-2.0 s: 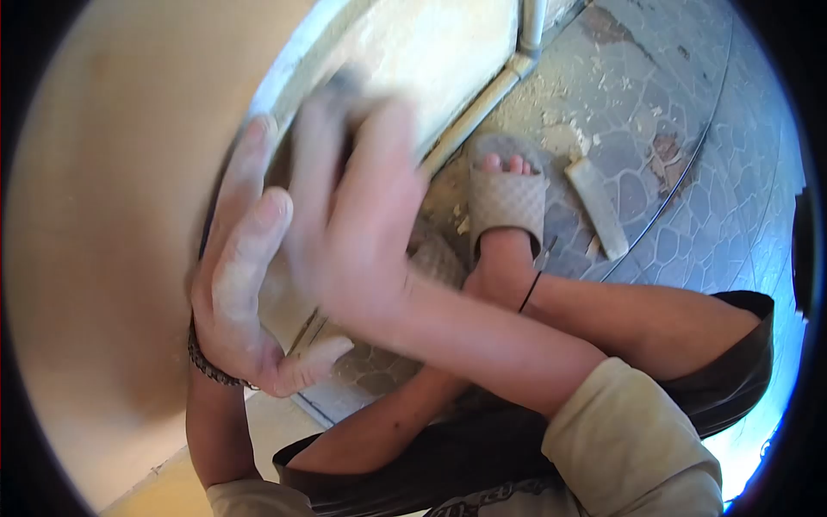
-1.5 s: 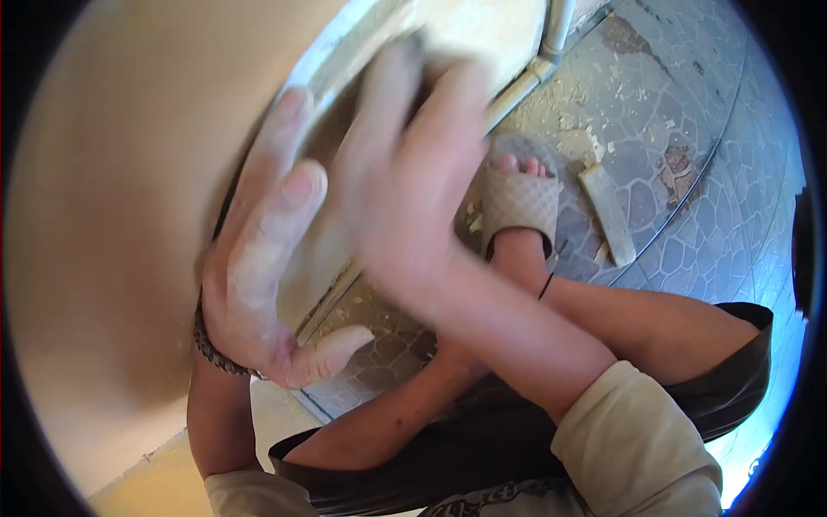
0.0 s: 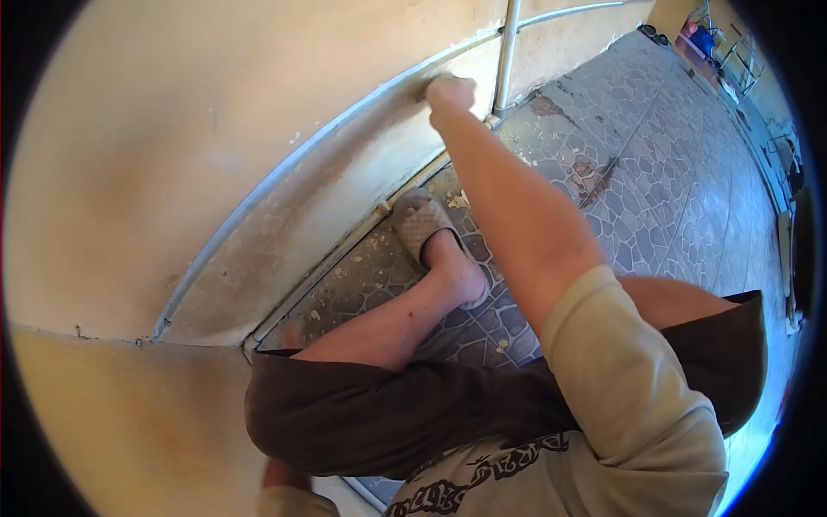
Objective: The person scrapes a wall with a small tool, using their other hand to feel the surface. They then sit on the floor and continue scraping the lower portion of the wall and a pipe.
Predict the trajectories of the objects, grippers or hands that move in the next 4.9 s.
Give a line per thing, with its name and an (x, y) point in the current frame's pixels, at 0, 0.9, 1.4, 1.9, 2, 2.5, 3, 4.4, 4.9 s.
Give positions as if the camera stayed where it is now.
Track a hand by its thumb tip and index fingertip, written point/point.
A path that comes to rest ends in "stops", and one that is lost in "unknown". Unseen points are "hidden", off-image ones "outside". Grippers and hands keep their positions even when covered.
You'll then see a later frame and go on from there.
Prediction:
folded dark sandpaper: (433, 85) (423, 96) (417, 102) (426, 97) (446, 92) (458, 91) (487, 120) (456, 114) (456, 108)
left hand: (338, 312)/(323, 290) (467, 306)/(456, 284) (325, 307)/(322, 280) (411, 92)/(415, 79) (399, 99)/(394, 82) (397, 112)/(382, 114) (509, 101)/(503, 95) (415, 139)/(424, 115) (414, 142)/(420, 117)
right hand: (444, 74)/(448, 83) (451, 79)/(456, 91) (417, 91)/(410, 104) (426, 88)/(419, 97) (440, 83)/(433, 93) (483, 82)/(472, 89) (510, 113)/(495, 113) (471, 114)/(456, 98) (464, 109)/(468, 105)

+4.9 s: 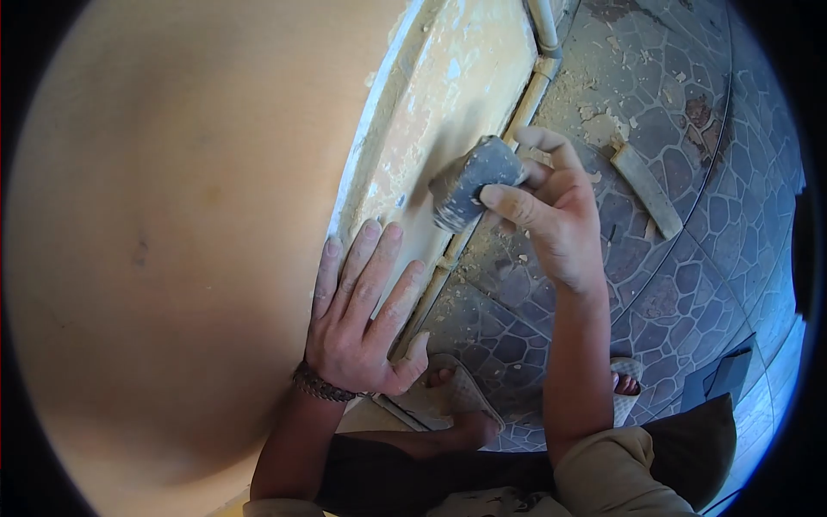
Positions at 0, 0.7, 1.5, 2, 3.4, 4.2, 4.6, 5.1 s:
folded dark sandpaper: (476, 184) (479, 206) (422, 187) (451, 156) (449, 168) (449, 138) (464, 91) (467, 81)
left hand: (423, 330)/(413, 264) (424, 331)/(413, 267) (408, 341)/(394, 269) (412, 340)/(401, 268) (421, 342)/(398, 264) (408, 338)/(384, 268) (411, 351)/(390, 279) (416, 346)/(394, 270)
right hand: (491, 192)/(497, 146) (512, 190)/(483, 168) (397, 220)/(406, 190) (433, 168)/(442, 151) (428, 165)/(440, 153) (428, 143)/(433, 145) (439, 99)/(451, 97) (442, 76)/(461, 70)

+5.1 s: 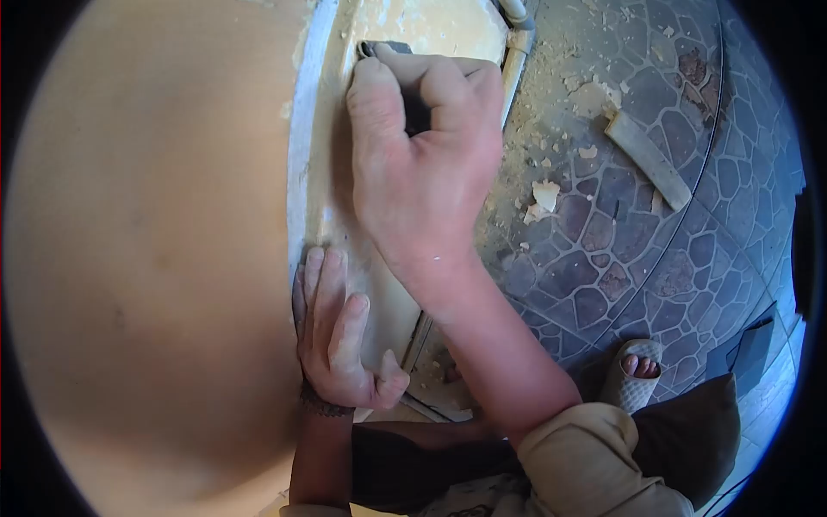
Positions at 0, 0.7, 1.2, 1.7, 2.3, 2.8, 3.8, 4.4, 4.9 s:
folded dark sandpaper: (398, 80) (384, 167) (383, 236) (371, 233) (470, 120) (498, 69) (469, 117) (476, 117) (437, 237)
left hand: (398, 361)/(354, 294) (398, 364)/(344, 289) (403, 375)/(342, 302) (406, 370)/(342, 294) (409, 359)/(354, 286) (408, 354)/(363, 282) stops
right hand: (369, 82)/(389, 70) (365, 169)/(374, 172) (354, 231)/(376, 206) (368, 197)/(382, 206) (478, 78)/(475, 114) (504, 37)/(491, 70) (487, 95)/(483, 120) (477, 156)/(472, 179) (444, 229)/(451, 222)

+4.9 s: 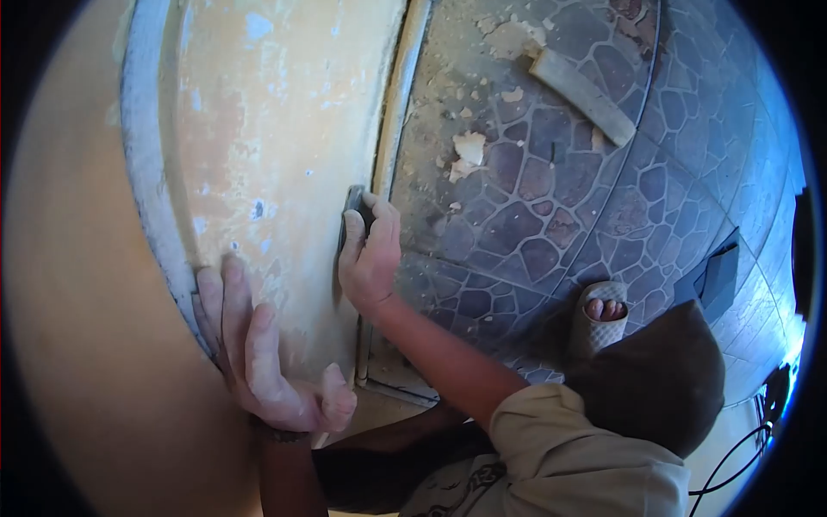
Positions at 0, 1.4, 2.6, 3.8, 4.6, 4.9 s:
folded dark sandpaper: (354, 217) (376, 123) (365, 230) (366, 135) (393, 6) outside
left hand: (334, 369)/(255, 303) (340, 353)/(264, 288) (329, 365)/(240, 312) (337, 350)/(267, 280) (341, 352)/(278, 288) (343, 357)/(282, 291)
right hand: (360, 206)/(366, 196) (379, 140)/(385, 139) (373, 180)/(372, 179) (380, 111)/(374, 131) outside/(407, 17) outside/(404, 6)

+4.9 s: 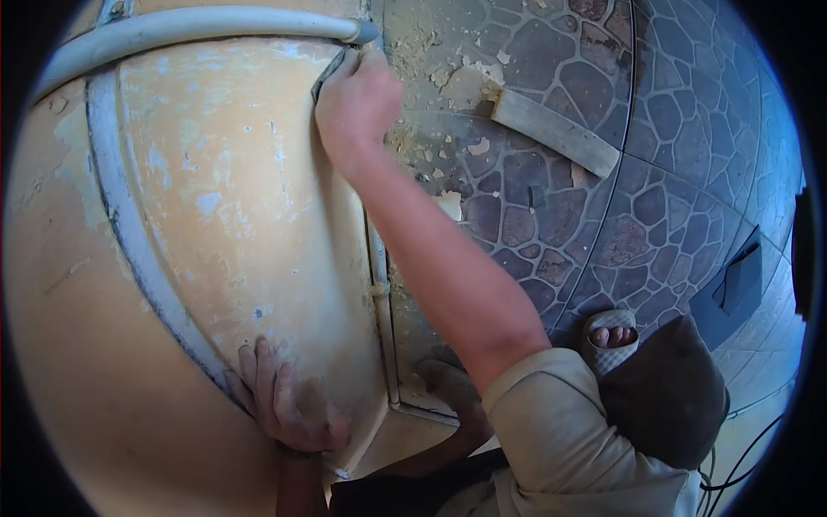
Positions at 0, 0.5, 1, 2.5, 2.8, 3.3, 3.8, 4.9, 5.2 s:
folded dark sandpaper: (331, 72) (317, 71) (332, 156) (341, 143) (345, 160) (346, 162) (340, 254) (608, 232) (592, 177)
left hand: (332, 407)/(281, 367) (330, 403)/(282, 361) (326, 397)/(281, 359) (328, 396)/(280, 357) (329, 394)/(279, 355) (331, 396)/(281, 352) (332, 394)/(283, 358) (407, 129)/(347, 80) (414, 252)/(368, 223)
right hand: (344, 71)/(345, 90) (338, 47)/(337, 68) (344, 126)/(348, 143) (350, 137)/(351, 141) (344, 147)/(351, 148) (355, 149)/(358, 147) (372, 236)/(368, 251) (669, 162)/(585, 163) (621, 113)/(561, 122)

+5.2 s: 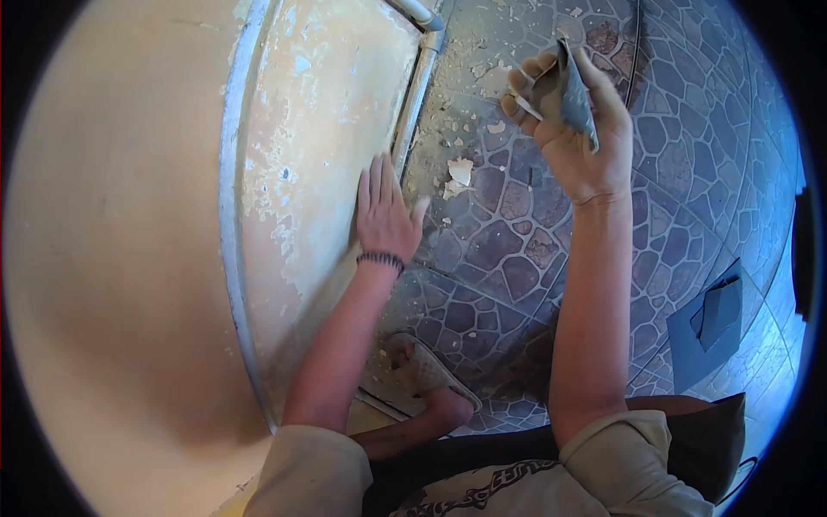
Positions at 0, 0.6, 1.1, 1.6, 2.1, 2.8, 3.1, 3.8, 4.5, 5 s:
folded dark sandpaper: (569, 96) (561, 150) (516, 118) (468, 160) (473, 160) (413, 153) (376, 183) (349, 153) (272, 169) (290, 64)
left hand: (424, 198)/(393, 161) (454, 122)/(435, 77) (415, 272)/(396, 241) (419, 225)/(397, 191) (408, 184)/(384, 137) (409, 289)/(398, 254) (408, 291)/(398, 258) (404, 295)/(395, 261) (409, 298)/(401, 272) (407, 294)/(402, 264)
right hand: (584, 58)/(548, 58) (580, 116)/(548, 118) (514, 110)/(508, 103) (463, 156)/(462, 151) (471, 152)/(469, 147) (402, 152)/(419, 142) (369, 197)/(376, 187) (338, 161)/(346, 161) (297, 108)/(307, 138) (287, 74)/(291, 101)

